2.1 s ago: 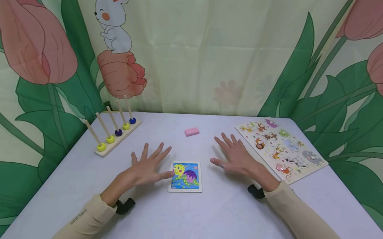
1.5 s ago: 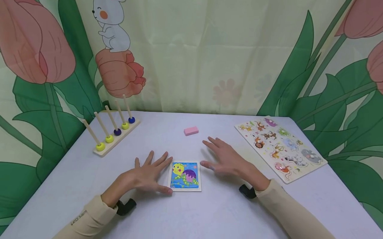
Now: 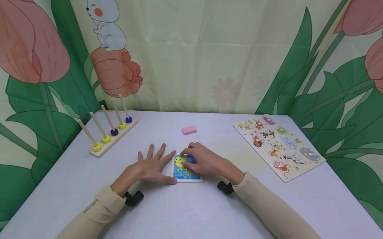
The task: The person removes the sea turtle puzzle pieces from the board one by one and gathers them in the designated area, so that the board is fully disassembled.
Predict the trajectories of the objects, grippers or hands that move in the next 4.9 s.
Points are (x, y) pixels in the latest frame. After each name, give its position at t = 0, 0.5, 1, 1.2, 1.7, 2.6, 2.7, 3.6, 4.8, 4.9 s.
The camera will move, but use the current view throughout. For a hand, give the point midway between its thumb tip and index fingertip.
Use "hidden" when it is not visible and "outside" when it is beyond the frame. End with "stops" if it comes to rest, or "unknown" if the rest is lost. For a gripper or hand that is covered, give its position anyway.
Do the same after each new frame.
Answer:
right hand: (183, 162) (180, 157) stops

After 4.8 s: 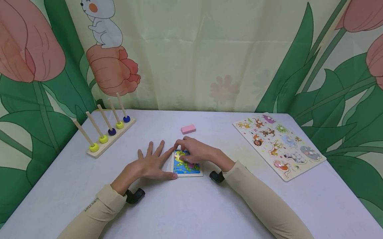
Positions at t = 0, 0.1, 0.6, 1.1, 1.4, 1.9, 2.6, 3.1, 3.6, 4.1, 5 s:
jigsaw piece with yellow turtle head: (179, 154) (179, 154) (179, 154) (179, 153) (179, 153) (180, 154) (194, 152) (205, 154) stops
right hand: (179, 155) (179, 155) (179, 155) (179, 155) (179, 155) (180, 155) (194, 152) (206, 153) stops

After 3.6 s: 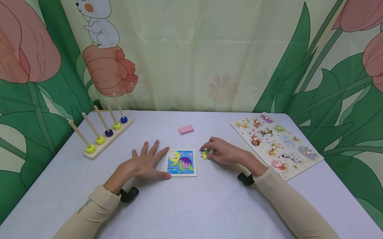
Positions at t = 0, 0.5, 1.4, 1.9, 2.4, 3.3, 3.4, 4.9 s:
right hand: (206, 155) (204, 155) (204, 155) (200, 155) (189, 157) (179, 159) stops

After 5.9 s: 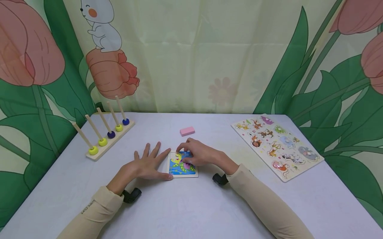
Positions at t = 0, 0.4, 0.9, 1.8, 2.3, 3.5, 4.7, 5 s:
blue and yellow jigsaw edge piece: (182, 155) (182, 155) (182, 155) (182, 155) (182, 155) (198, 154) (215, 155) (214, 155)
right hand: (181, 158) (182, 158) (182, 158) (183, 157) (183, 157) (200, 155) (217, 156) (217, 156)

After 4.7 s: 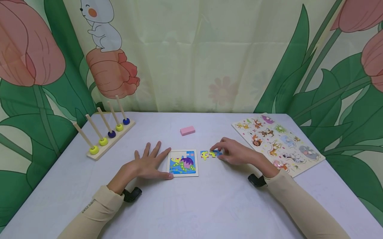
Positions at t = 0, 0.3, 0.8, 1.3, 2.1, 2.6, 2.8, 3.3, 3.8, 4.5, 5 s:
right hand: (217, 155) (217, 156) (217, 156) (216, 155) (196, 157) (191, 160) (191, 160) (191, 160) (191, 160) (191, 156) (191, 155)

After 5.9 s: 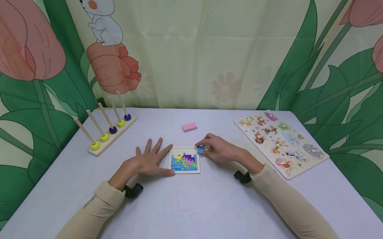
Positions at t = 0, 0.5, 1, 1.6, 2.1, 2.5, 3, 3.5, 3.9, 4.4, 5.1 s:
blue jigsaw corner piece: (200, 150) (217, 150) (226, 151) stops
right hand: (202, 151) (217, 150) (228, 152) (230, 153) (229, 152) (229, 153) (224, 151) (208, 153) (195, 155) (185, 157) (179, 158)

